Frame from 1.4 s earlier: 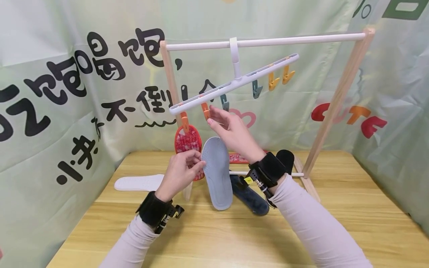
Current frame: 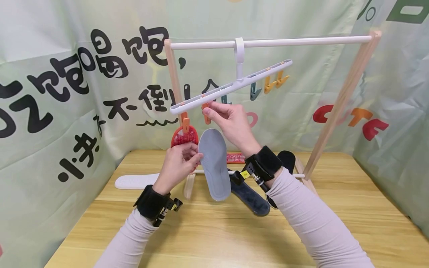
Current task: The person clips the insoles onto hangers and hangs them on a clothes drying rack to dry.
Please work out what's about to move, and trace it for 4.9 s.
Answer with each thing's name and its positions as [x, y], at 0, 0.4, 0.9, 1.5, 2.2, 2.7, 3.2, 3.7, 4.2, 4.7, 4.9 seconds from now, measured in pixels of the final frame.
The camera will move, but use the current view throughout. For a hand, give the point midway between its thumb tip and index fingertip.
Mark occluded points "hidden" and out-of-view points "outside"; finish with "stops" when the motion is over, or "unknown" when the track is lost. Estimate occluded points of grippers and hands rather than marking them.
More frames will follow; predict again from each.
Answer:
light grey insole: [215, 164] [213, 161] [212, 160] [213, 160] [213, 159] [214, 158] [214, 157] [213, 156] [212, 153] stops
left hand: [205, 156] [203, 154] [203, 152] [203, 152] [204, 150] [204, 149] [203, 148] stops

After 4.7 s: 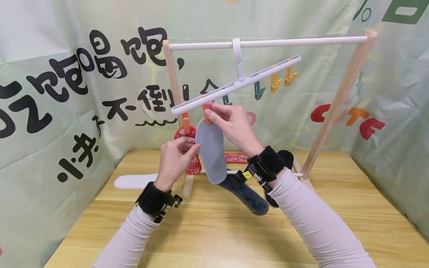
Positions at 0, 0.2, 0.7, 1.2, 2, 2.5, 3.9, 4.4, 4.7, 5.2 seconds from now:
light grey insole: [211, 151] [211, 150] [211, 146] [214, 144] [218, 144] [218, 143] [215, 139] stops
left hand: [202, 145] [202, 144] [202, 143] [202, 142] [210, 145] [221, 147] [244, 147] [249, 147] [252, 149] [256, 148]
right hand: [208, 110] [210, 111] [216, 115] [222, 119] [231, 125] [235, 132] [258, 141] [261, 143] [261, 146] [261, 148]

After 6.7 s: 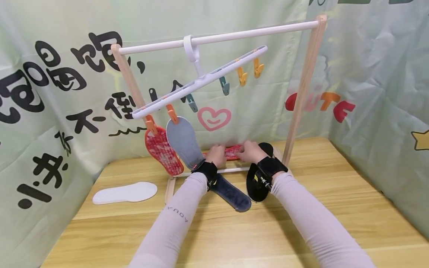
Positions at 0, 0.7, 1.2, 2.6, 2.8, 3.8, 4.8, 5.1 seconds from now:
red patterned insole: [229, 153] [231, 152] [231, 153] [230, 150] [229, 148] [229, 141] [217, 142] [211, 144]
left hand: [229, 154] [231, 154] [231, 156] [228, 148] [229, 148] [232, 144] [226, 146] [223, 147]
right hand: [243, 157] [243, 160] [244, 162] [247, 157] [247, 153] [248, 133] [242, 131] [239, 133]

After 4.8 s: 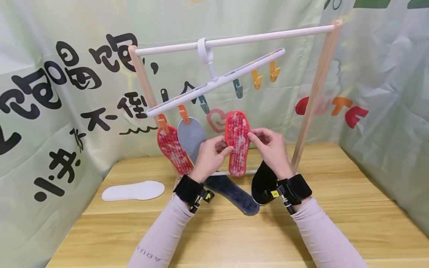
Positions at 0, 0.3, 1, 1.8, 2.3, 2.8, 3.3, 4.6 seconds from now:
red patterned insole: [237, 143] [234, 145] [225, 151] [219, 152] [217, 151] [216, 151] [216, 151] [213, 152]
left hand: [236, 148] [233, 149] [223, 155] [218, 155] [215, 153] [215, 154] [214, 154] [211, 153]
right hand: [252, 133] [249, 135] [239, 140] [232, 136] [222, 118] [209, 102] [203, 102] [202, 101]

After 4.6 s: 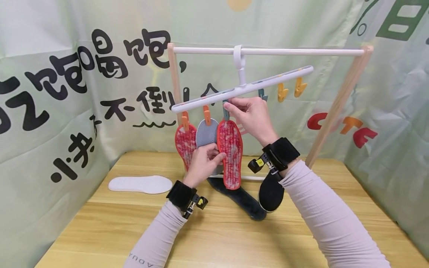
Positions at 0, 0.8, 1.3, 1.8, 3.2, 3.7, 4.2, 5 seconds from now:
red patterned insole: [230, 154] [231, 152] [231, 150] [233, 149] [230, 146] [229, 145] stops
left hand: [228, 155] [229, 153] [230, 151] [231, 150] [228, 150] [227, 154] [227, 157] [237, 169]
right hand: [228, 103] [229, 104] [231, 104] [231, 105] [232, 108] [238, 111] [243, 120] [259, 142]

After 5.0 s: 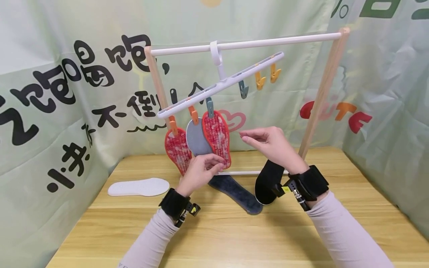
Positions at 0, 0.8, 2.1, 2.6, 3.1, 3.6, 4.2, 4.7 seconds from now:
left hand: [227, 165] [242, 181] [256, 199] [258, 203] [259, 205] stops
right hand: [245, 137] [258, 154] [265, 169] [269, 173] [273, 174] [270, 176] stops

